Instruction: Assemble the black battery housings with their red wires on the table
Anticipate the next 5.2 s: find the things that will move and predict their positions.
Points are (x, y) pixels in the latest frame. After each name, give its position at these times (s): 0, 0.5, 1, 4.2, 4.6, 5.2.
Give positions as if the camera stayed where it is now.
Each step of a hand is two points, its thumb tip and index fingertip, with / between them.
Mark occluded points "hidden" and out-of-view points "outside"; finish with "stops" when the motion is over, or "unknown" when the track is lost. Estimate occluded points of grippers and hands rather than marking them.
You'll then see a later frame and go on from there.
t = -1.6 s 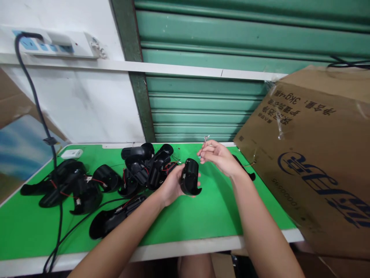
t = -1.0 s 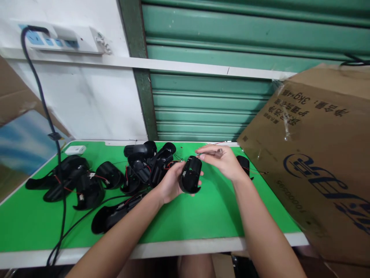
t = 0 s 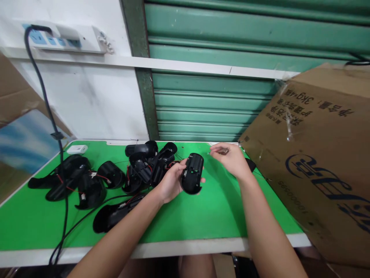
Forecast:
black battery housing with red wire: (166, 152) (166, 152) (166, 152) (164, 152) (179, 137) (212, 138)
thin loose wire: (220, 151) (221, 149) hidden (214, 160) (214, 160) hidden
left hand: (190, 165)/(200, 158) (192, 175)/(198, 155) (201, 173)/(201, 157) unknown
right hand: (209, 154)/(209, 151) (216, 153)/(214, 153) (214, 148)/(212, 147) (169, 143)/(171, 144) (194, 135)/(192, 133) (223, 136)/(221, 135)

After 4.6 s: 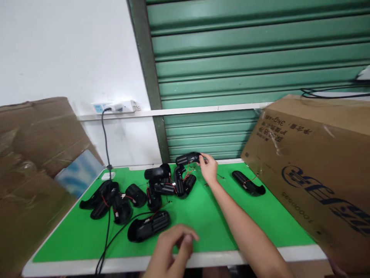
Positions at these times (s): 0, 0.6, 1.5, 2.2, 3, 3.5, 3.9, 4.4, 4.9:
black battery housing with red wire: (188, 159) (216, 157) (214, 163) (214, 165) (223, 158) (204, 177) (201, 178) (201, 180) (197, 180)
black battery housing with red wire: (188, 185) (188, 185) (203, 189) (205, 187) (206, 184) hidden hidden hidden hidden
right hand: (200, 156)/(198, 154) (225, 154)/(224, 153) (226, 159)/(225, 159) (226, 161)/(225, 160) (234, 157)/(233, 158) (210, 161)/(208, 159) (205, 160)/(203, 151) (204, 167)/(200, 163) (195, 165)/(193, 162)

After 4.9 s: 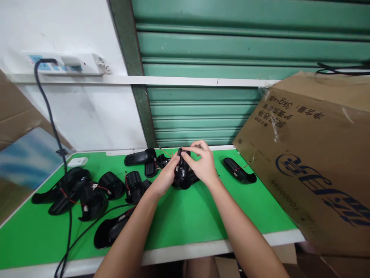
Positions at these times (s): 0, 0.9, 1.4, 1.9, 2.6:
left hand: (180, 154)/(185, 149) (174, 154)/(179, 146) (175, 155)/(180, 148) (176, 160)/(182, 148) (183, 163)/(182, 147)
right hand: (183, 152)/(180, 148) (181, 162)/(176, 154) (182, 162)/(179, 151) (183, 164)/(178, 161) (185, 164)/(181, 142)

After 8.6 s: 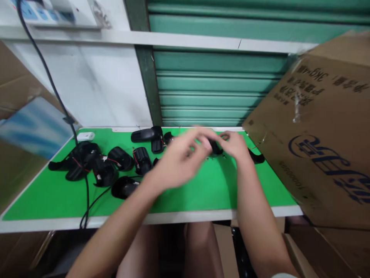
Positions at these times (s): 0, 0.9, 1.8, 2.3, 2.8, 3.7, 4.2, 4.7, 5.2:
black battery housing with red wire: (213, 146) (207, 146) (248, 166) hidden hidden hidden hidden hidden hidden
black battery housing with red wire: hidden (186, 159) (186, 159) (186, 159) (186, 159) (195, 151) (200, 150) (189, 143) (198, 147)
left hand: (217, 151)/(220, 145) (210, 171)/(209, 166) (215, 175)/(215, 174) (217, 178)/(218, 178) (216, 177)/(221, 175) (192, 160)/(190, 140) (201, 140)/(205, 141) (196, 141)/(192, 138) (197, 150)/(200, 139)
right hand: (215, 136)/(217, 138) (210, 143)/(210, 142) (251, 161)/(245, 151) unknown

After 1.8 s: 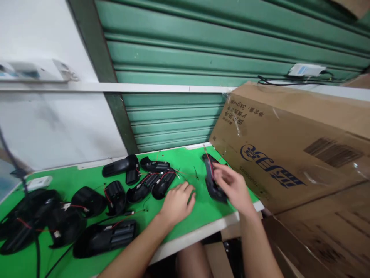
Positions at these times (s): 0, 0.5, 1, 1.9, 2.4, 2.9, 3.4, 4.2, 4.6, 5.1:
black battery housing with red wire: (164, 184) (164, 184) (164, 184) (171, 174) (175, 172) (164, 167) (172, 170) (171, 171) stops
left hand: (192, 192)/(194, 192) (195, 195)/(197, 194) (194, 194)/(199, 191) (169, 183)/(165, 164) (174, 163)/(178, 163) (169, 165)/(166, 162) (173, 173)/(174, 161) (175, 171)/(168, 156) stops

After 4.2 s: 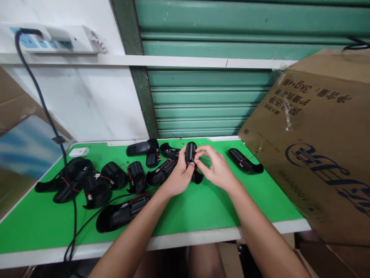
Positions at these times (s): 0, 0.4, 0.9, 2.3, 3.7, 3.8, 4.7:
black battery housing with red wire: (193, 161) (192, 162) (190, 163) (196, 163) (198, 165) (199, 164) (237, 183)
left hand: (197, 162)/(190, 145) (198, 162)/(191, 145) (199, 161)/(189, 146) (191, 160)/(194, 152) (193, 161)/(193, 151) (195, 162)/(193, 148) (207, 190)/(213, 187)
right hand: (196, 159)/(194, 154) (196, 159)/(199, 151) (194, 161)/(196, 156) (195, 163)/(193, 138) (194, 159)/(191, 139) (195, 158)/(192, 139) (209, 157)/(200, 148)

